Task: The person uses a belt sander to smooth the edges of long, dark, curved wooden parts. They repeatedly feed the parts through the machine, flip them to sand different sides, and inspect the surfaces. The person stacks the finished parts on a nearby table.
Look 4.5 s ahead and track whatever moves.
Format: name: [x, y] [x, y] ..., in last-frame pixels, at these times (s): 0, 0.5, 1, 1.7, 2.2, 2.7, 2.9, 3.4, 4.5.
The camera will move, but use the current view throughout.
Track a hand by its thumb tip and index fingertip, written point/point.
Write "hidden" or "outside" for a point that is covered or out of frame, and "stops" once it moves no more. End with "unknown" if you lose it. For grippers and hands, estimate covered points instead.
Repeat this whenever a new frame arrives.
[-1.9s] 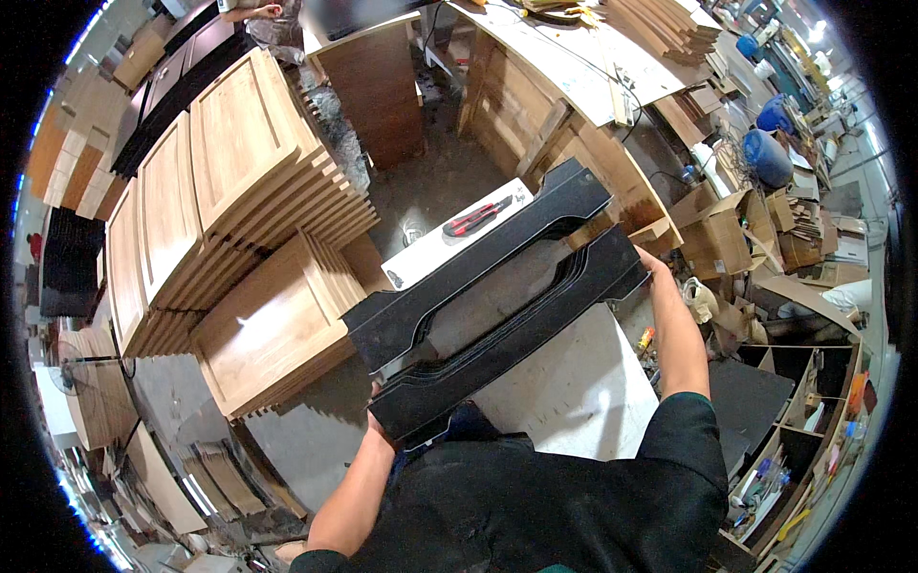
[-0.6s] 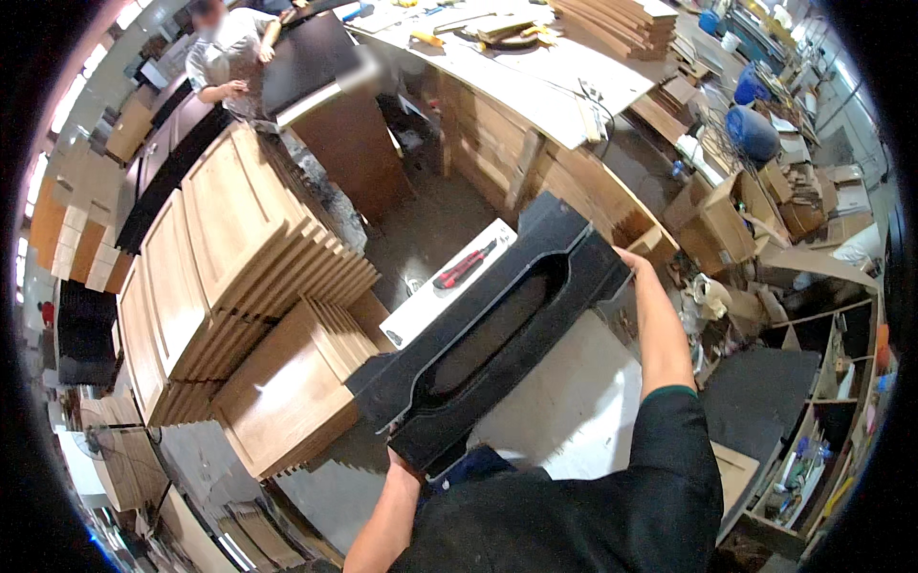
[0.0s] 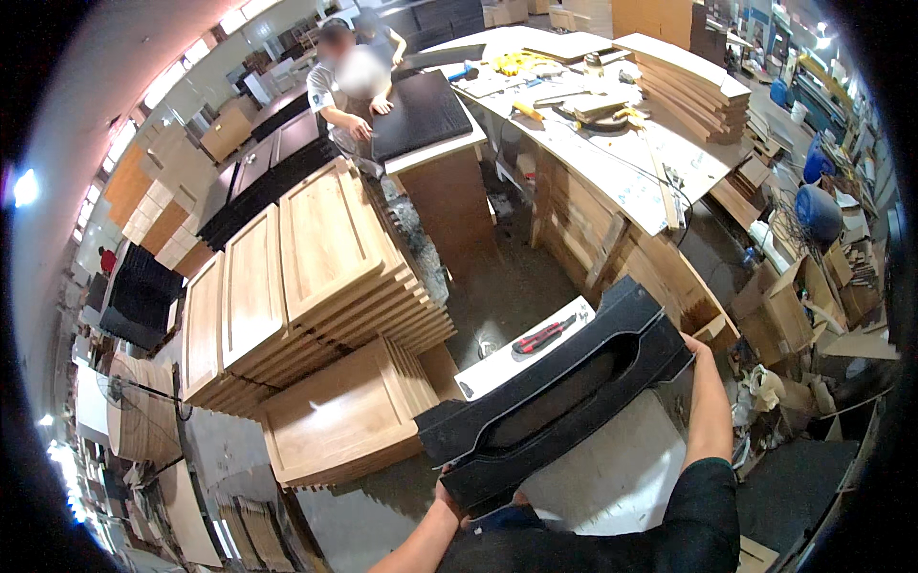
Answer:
left hand: [450, 453]/[481, 445] [456, 455]/[486, 448] [455, 456]/[483, 450] [462, 459]/[474, 457] [379, 520]/[388, 510] [398, 552]/[401, 546] [394, 558]/[398, 555] [396, 555]/[401, 550] [361, 513]/[374, 512]
right hand: [656, 333]/[649, 343] [663, 326]/[653, 337] [708, 352]/[695, 350] [681, 228]/[697, 199] [498, 244]/[517, 203] [389, 542]/[386, 530] [397, 542]/[405, 537] [396, 552]/[408, 547] [381, 525]/[384, 534]

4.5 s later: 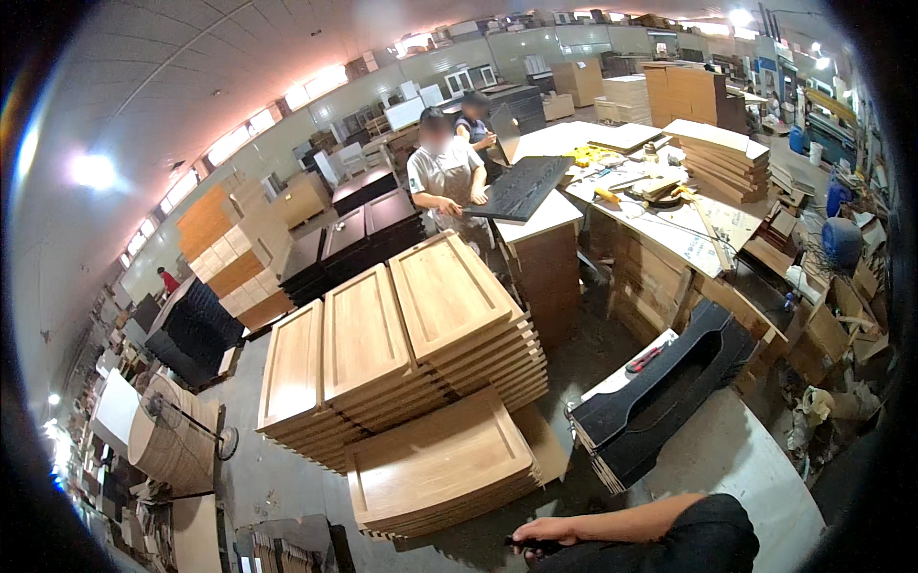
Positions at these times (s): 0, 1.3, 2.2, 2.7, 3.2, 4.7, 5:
left hand: [480, 535]/[490, 537] outside outside [480, 548]/[494, 553] [530, 546]/[532, 551] [526, 532]/[534, 547] [533, 531]/[537, 544]
right hand: [514, 535]/[515, 547] [645, 480]/[629, 497] [506, 539]/[505, 530] [535, 540]/[533, 529] [546, 550]/[535, 536] stops

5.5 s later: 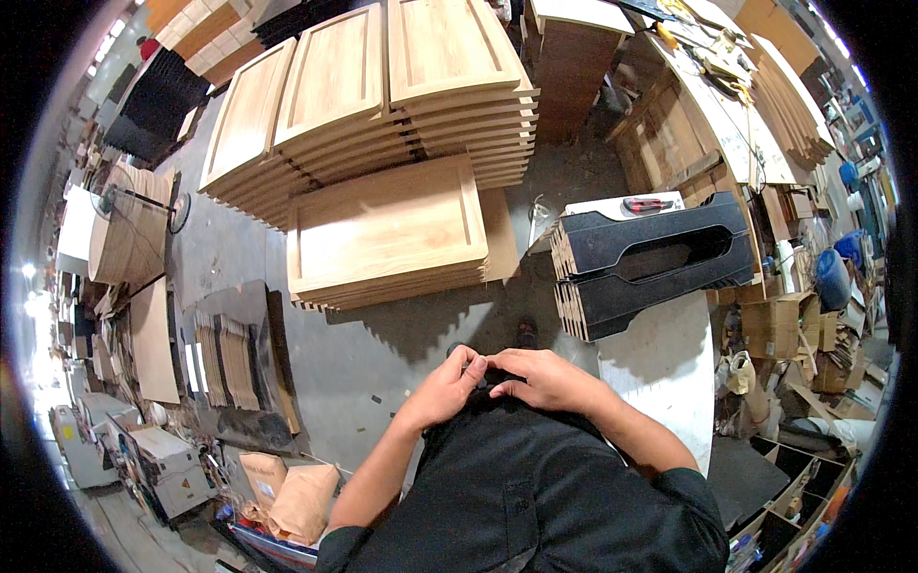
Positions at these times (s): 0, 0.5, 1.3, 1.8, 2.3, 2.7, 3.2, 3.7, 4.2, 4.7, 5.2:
left hand: [482, 358]/[477, 366] [480, 356]/[480, 362] [484, 355]/[485, 358] [465, 376]/[464, 376] [544, 374]/[538, 368] [570, 386]/[562, 377] [566, 387]/[564, 375] [552, 370]/[547, 366] [525, 354]/[510, 348] [499, 346]/[482, 332] [496, 355]/[481, 345]
right hand: [495, 394]/[487, 364] [490, 398]/[488, 370] [491, 393]/[487, 364] [570, 385]/[577, 364] [584, 454]/[581, 452] [574, 460]/[572, 456] [594, 447]/[584, 442] [594, 393]/[587, 407] [568, 357]/[570, 369] [586, 360]/[575, 360] [572, 398]/[567, 393]

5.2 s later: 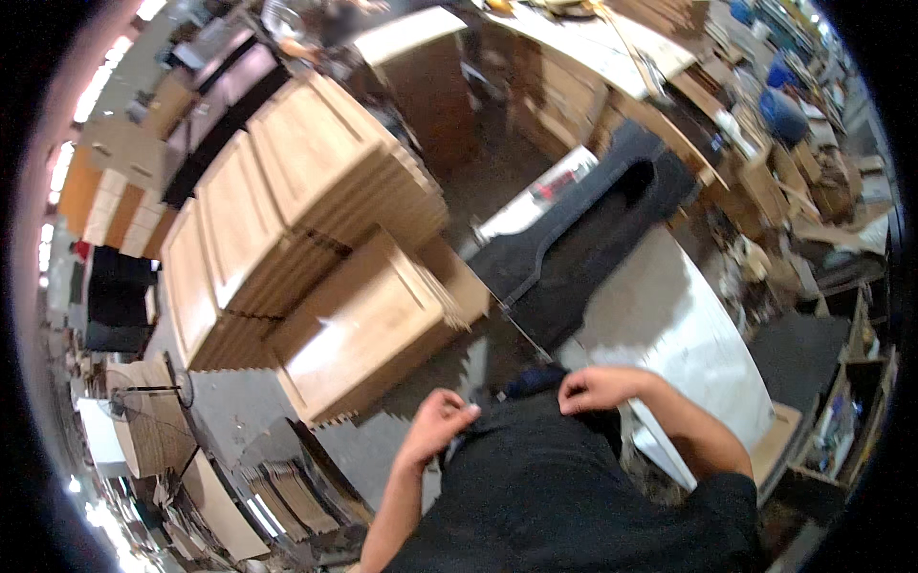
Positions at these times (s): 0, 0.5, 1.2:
left hand: [473, 410]/[459, 405] [468, 416]/[459, 405] [454, 476]/[462, 471]
right hand: [563, 411]/[561, 405] [494, 415]/[501, 411] [473, 418]/[488, 418]

